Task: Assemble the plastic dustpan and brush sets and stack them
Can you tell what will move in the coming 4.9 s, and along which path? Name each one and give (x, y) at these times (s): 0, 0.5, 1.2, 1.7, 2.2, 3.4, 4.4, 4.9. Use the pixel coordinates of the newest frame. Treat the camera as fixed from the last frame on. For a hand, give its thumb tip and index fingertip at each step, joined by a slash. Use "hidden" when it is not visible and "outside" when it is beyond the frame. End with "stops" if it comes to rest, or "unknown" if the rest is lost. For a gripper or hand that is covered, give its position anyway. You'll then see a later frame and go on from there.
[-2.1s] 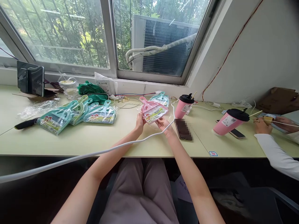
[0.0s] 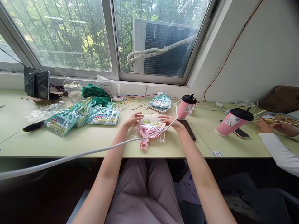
pink dustpan and brush set in clear bag: (150, 129) (148, 128) (150, 129) (150, 129) (153, 131) (152, 126) (151, 128) (126, 101)
left hand: (143, 117)/(142, 112) (142, 117)/(141, 115) (144, 117)/(139, 117) (142, 117)/(140, 117) (149, 123)/(145, 118) (142, 115)/(143, 114) (144, 123)/(142, 122) (130, 109)/(126, 106)
right hand: (163, 123)/(158, 118) (159, 121)/(157, 116) (160, 120)/(161, 120) (159, 123)/(160, 119) (158, 123)/(160, 118) (166, 117)/(167, 115) (164, 115)/(162, 116) (162, 118)/(161, 117)

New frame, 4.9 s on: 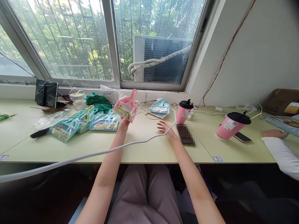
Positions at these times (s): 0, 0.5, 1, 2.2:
pink dustpan and brush set in clear bag: (126, 107) (106, 116) (103, 108) (142, 117)
left hand: (129, 114)/(126, 112) (112, 119)/(110, 116) (108, 120)/(104, 115) (132, 120)/(127, 114)

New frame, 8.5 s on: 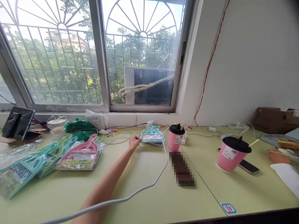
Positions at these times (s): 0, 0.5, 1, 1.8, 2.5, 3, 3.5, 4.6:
teal plastic dustpan: (151, 135) (140, 154) (139, 157) (136, 157) (137, 157) (137, 157) (140, 156) (138, 159)
teal hand brush with grey bristles: (151, 134) (140, 152) (139, 156) (136, 155) (137, 155) (137, 156) (140, 155) (139, 157)
clear plastic wrapper: (151, 135) (140, 154) (139, 157) (136, 157) (137, 157) (137, 157) (140, 156) (138, 159)
colorful printed label card: (151, 139) (140, 158) (139, 161) (135, 163) (136, 163) (135, 164) (135, 164) (130, 169)
left hand: (141, 139)/(140, 141) (129, 151)/(127, 154) (126, 154)/(123, 160) (130, 159)/(132, 154) (135, 168)/(134, 162) (130, 162)/(129, 163) (132, 161)/(133, 163) (130, 158)/(129, 162)

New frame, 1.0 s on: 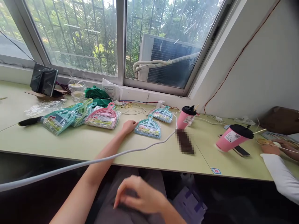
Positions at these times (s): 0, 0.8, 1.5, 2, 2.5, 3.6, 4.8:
teal plastic dustpan: (149, 128) (147, 127) (148, 127) (147, 127) (150, 127) (149, 128) (140, 123)
teal hand brush with grey bristles: (149, 126) (147, 126) (148, 125) (147, 126) (150, 125) (149, 126) (140, 123)
clear plastic wrapper: (149, 128) (147, 127) (148, 127) (147, 127) (150, 127) (149, 128) (139, 124)
colorful printed label card: (148, 131) (145, 131) (146, 131) (145, 132) (145, 132) (141, 134) (141, 126)
left hand: (138, 123)/(135, 127) (142, 127)/(143, 124) (145, 134)/(144, 130) (141, 129)/(140, 130) (144, 129)/(144, 131) (142, 126)/(140, 129) (139, 127)/(134, 127)

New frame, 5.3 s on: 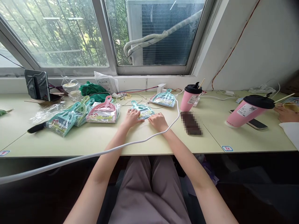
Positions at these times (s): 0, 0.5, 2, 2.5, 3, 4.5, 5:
teal plastic dustpan: (143, 111) (142, 108) (140, 111) (141, 104) (143, 105) (150, 110) (148, 115)
teal hand brush with grey bristles: (143, 110) (142, 108) (140, 110) (141, 104) (143, 104) (150, 110) (148, 115)
clear plastic wrapper: (143, 111) (142, 109) (141, 110) (142, 103) (142, 103) (140, 107) (132, 109)
colorful printed label card: (145, 113) (146, 111) (144, 113) (146, 107) (148, 106) (156, 110) (155, 114)
left hand: (143, 120)/(139, 117) (138, 115)/(141, 117) (133, 109)/(130, 108) (133, 105)/(128, 105) (136, 106)/(131, 106) (133, 106)/(132, 107) (135, 105)/(135, 104)
right hand: (148, 118)/(149, 120) (152, 118)/(152, 119) (151, 115)/(149, 117) (149, 113)/(148, 114) (152, 109)/(152, 111) (158, 109)/(162, 112) (155, 112)/(157, 113)

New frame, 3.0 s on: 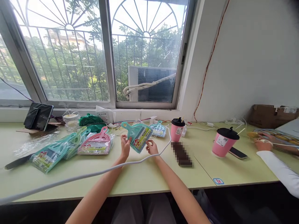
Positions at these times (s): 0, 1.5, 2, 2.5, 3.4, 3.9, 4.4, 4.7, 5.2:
teal plastic dustpan: (138, 136) (144, 140) (142, 146) (154, 137) (138, 142) (141, 155) (138, 150) (134, 152) (133, 157)
teal hand brush with grey bristles: (138, 135) (144, 140) (142, 146) (154, 136) (137, 141) (140, 154) (164, 146) (157, 153) (156, 153)
clear plastic wrapper: (137, 135) (135, 140) (128, 141) (116, 140) (112, 141) stops
colorful printed label card: (142, 138) (148, 142) (148, 145) (158, 138) (156, 147) (159, 147) (159, 147) hidden hidden
left hand: (132, 137)/(127, 137) (129, 137)/(128, 138) (131, 136)/(131, 135) (104, 134)/(99, 134) (130, 135)/(131, 140) (139, 141)/(140, 147) (134, 141)/(133, 144) (131, 138)/(131, 142) (133, 146)/(132, 146)
right hand: (146, 139)/(147, 142) (152, 140)/(155, 143) (149, 143)/(150, 143) (161, 136)/(165, 143) (158, 141)/(161, 134) (145, 143)/(145, 147) (167, 137)/(163, 141) (163, 141)/(163, 145) (165, 145)/(163, 147)

